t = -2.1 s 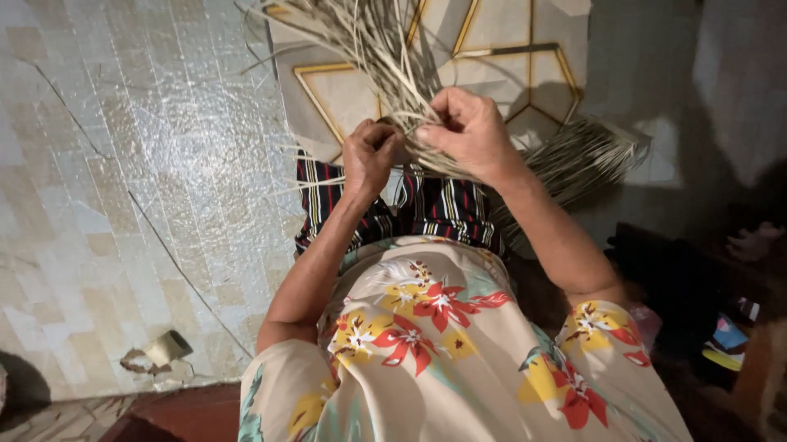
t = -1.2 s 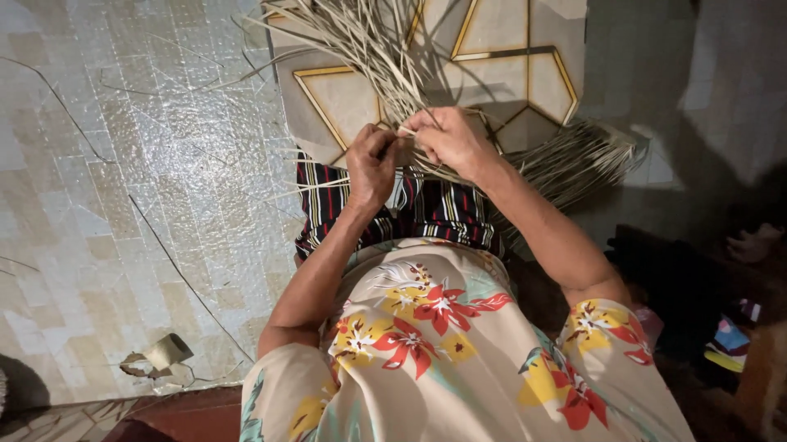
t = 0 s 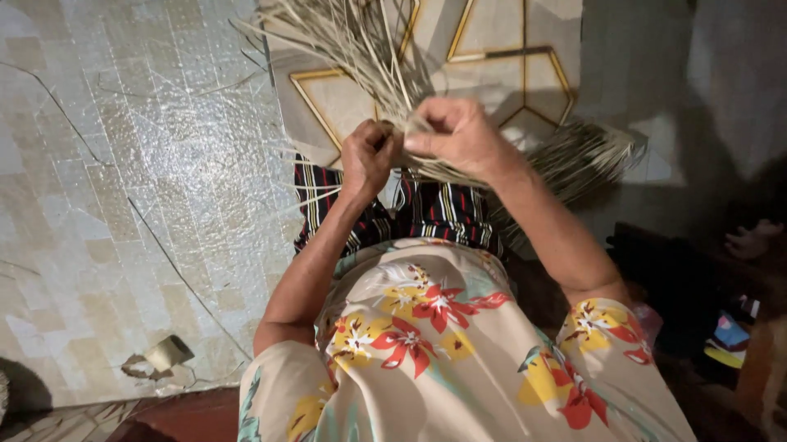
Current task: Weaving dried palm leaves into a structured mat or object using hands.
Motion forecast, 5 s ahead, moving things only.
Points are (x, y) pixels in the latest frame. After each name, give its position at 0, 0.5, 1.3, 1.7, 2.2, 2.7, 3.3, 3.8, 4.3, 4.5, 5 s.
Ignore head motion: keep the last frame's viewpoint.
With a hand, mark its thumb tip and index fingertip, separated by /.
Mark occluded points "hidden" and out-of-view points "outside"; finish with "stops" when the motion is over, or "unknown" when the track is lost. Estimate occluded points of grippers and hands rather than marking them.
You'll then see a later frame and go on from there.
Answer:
right hand: (410, 148)/(415, 134) (419, 160)/(431, 164) (418, 161)/(412, 158) (415, 150)/(400, 136) (407, 129)/(424, 139) (403, 164)/(415, 156) (421, 158)/(437, 166) (415, 166)/(426, 170) (384, 137)/(397, 142) (405, 138)/(418, 137) (407, 157)/(412, 146)

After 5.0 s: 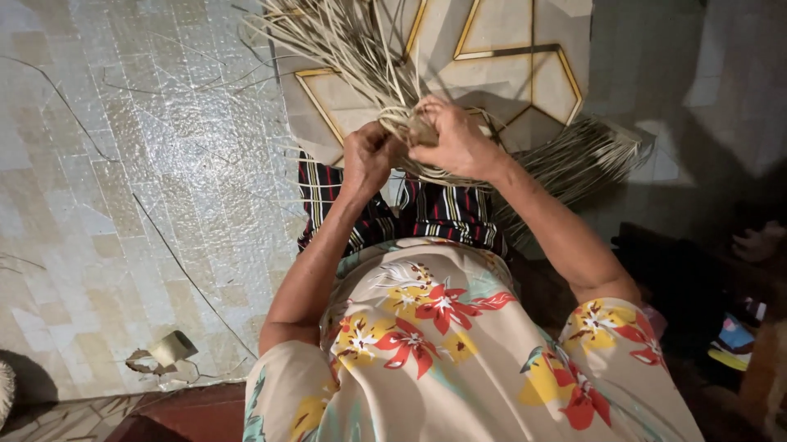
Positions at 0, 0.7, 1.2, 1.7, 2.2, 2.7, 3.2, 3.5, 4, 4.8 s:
left hand: (409, 140)/(404, 149) (393, 136)/(397, 144) (405, 141)/(400, 144) (405, 143)/(397, 146) (405, 125)/(399, 147) (400, 128)/(394, 150) (403, 141)/(397, 143) (408, 134)/(402, 148) (295, 56)/(306, 75) (367, 134)/(364, 137)
right hand: (409, 157)/(414, 146) (422, 163)/(435, 151) (416, 158)/(425, 161) (417, 134)/(419, 151) (414, 135)/(429, 131) (414, 164)/(433, 163) (576, 110)/(650, 50) (414, 211)/(408, 180) (423, 160)/(430, 167) (400, 166)/(414, 151)

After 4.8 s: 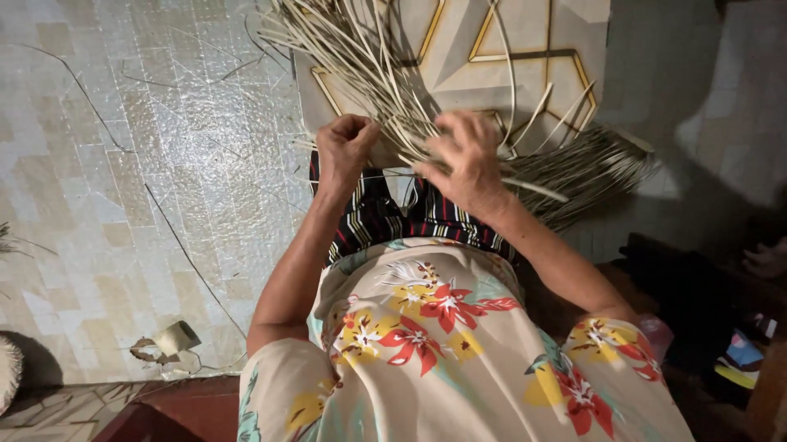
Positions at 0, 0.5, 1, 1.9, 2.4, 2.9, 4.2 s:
partly woven palm leaf bundle: (406, 128) (396, 116) (410, 129) (453, 104) (472, 91) (449, 115) (428, 117)
left hand: (381, 128)/(378, 131) (377, 124)/(371, 132) (389, 133)/(385, 136) (399, 137)/(399, 145) (428, 147)/(432, 137) (396, 179)/(385, 187) (415, 200)/(410, 200)
right hand: (413, 162)/(428, 147) (386, 147)/(378, 151) (440, 118)/(441, 120) (463, 138)/(459, 121) (487, 130)/(476, 113) (456, 157)/(475, 91) (425, 205)/(427, 207)

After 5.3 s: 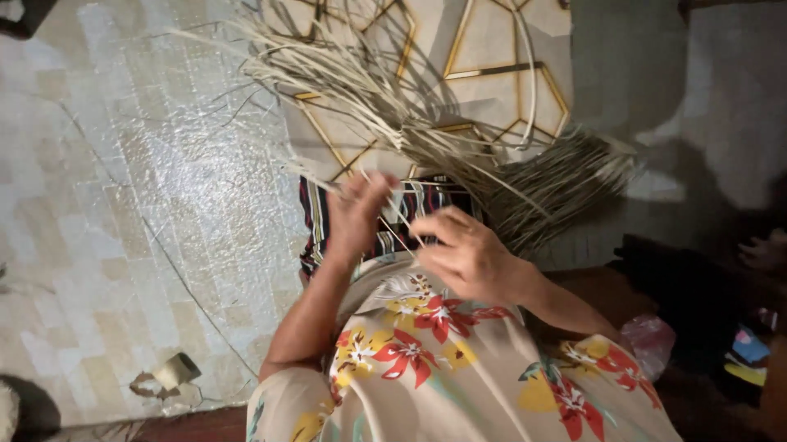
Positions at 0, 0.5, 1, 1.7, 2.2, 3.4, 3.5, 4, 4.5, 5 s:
partly woven palm leaf bundle: (400, 126) (400, 126) (400, 126) (400, 126) (400, 126) (400, 126) (400, 134) (399, 143) (394, 141) (376, 130)
single dried palm leaf strip: (398, 221) (361, 182) (415, 205) (359, 189) (433, 204) (397, 125) (402, 119) (416, 134) (408, 129) hidden
left hand: (390, 179)/(397, 182) (274, 97)/(291, 104) (352, 206)/(356, 205) (276, 88)/(285, 105) (426, 169)/(422, 160) (381, 164)/(380, 162) (386, 161)/(383, 153) (393, 166)/(391, 157) (391, 154)/(390, 161) (383, 150)/(385, 160)
right hand: (415, 258)/(419, 257) (462, 260)/(458, 255) (447, 228)/(443, 224) (447, 264)/(445, 261) (447, 209)/(438, 208) (433, 164)/(447, 114) (426, 175)/(441, 123) (420, 180)/(429, 151) (419, 177)/(425, 158) (386, 147)/(389, 151)

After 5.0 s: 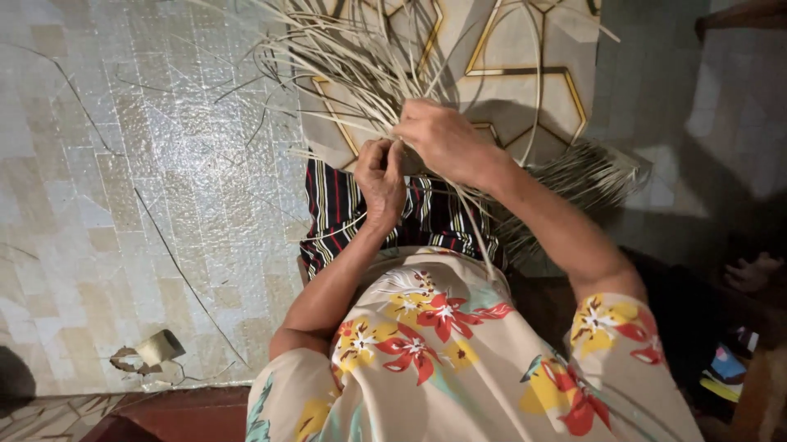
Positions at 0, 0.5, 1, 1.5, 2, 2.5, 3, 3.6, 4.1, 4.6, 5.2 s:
left hand: (399, 141)/(400, 152) (399, 140)/(402, 146) (401, 132)/(403, 143) (402, 133)/(399, 136) (403, 135)/(401, 138) (400, 139)/(400, 148) (401, 135)/(399, 147) (403, 133)/(400, 143) (404, 131)/(402, 134) (401, 133)/(401, 140) (403, 132)/(406, 142)
right hand: (402, 139)/(406, 143) (384, 130)/(394, 134) (407, 152)/(410, 150) (425, 146)/(432, 146) (414, 135)/(404, 145) (391, 133)/(394, 132) (402, 122)/(401, 125) (407, 154)/(409, 149) (417, 146)/(428, 144) (403, 124)/(386, 130) (406, 102)/(405, 119)

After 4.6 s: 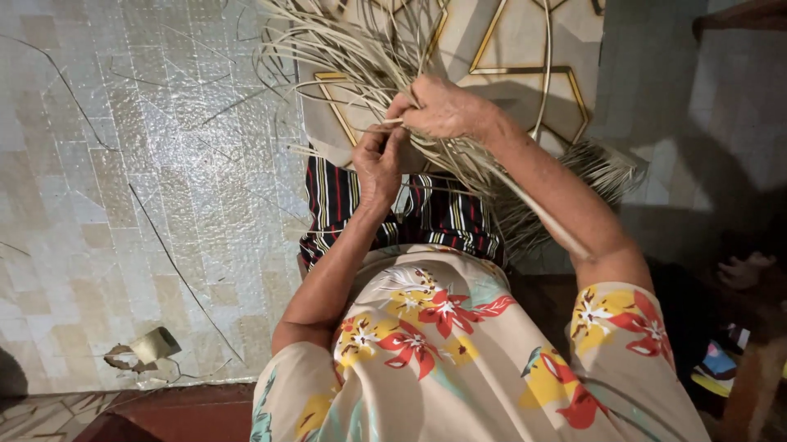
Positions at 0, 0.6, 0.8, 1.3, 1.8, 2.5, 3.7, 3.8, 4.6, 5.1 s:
left hand: (404, 131)/(404, 137) (405, 129)/(408, 140) (407, 129)/(407, 138) (402, 133)/(395, 149) (405, 125)/(405, 126) (411, 132)/(403, 125) (403, 129)/(408, 137) (400, 127)/(406, 137) (406, 128)/(392, 121) (407, 130)/(404, 142)
right hand: (405, 122)/(388, 128) (408, 99)/(407, 117) (397, 113)/(395, 117) (409, 145)/(414, 132) (446, 116)/(470, 116) (428, 135)/(434, 131) (408, 131)/(401, 98) (431, 128)/(443, 131) (404, 119)/(409, 119) (402, 118)/(407, 115)

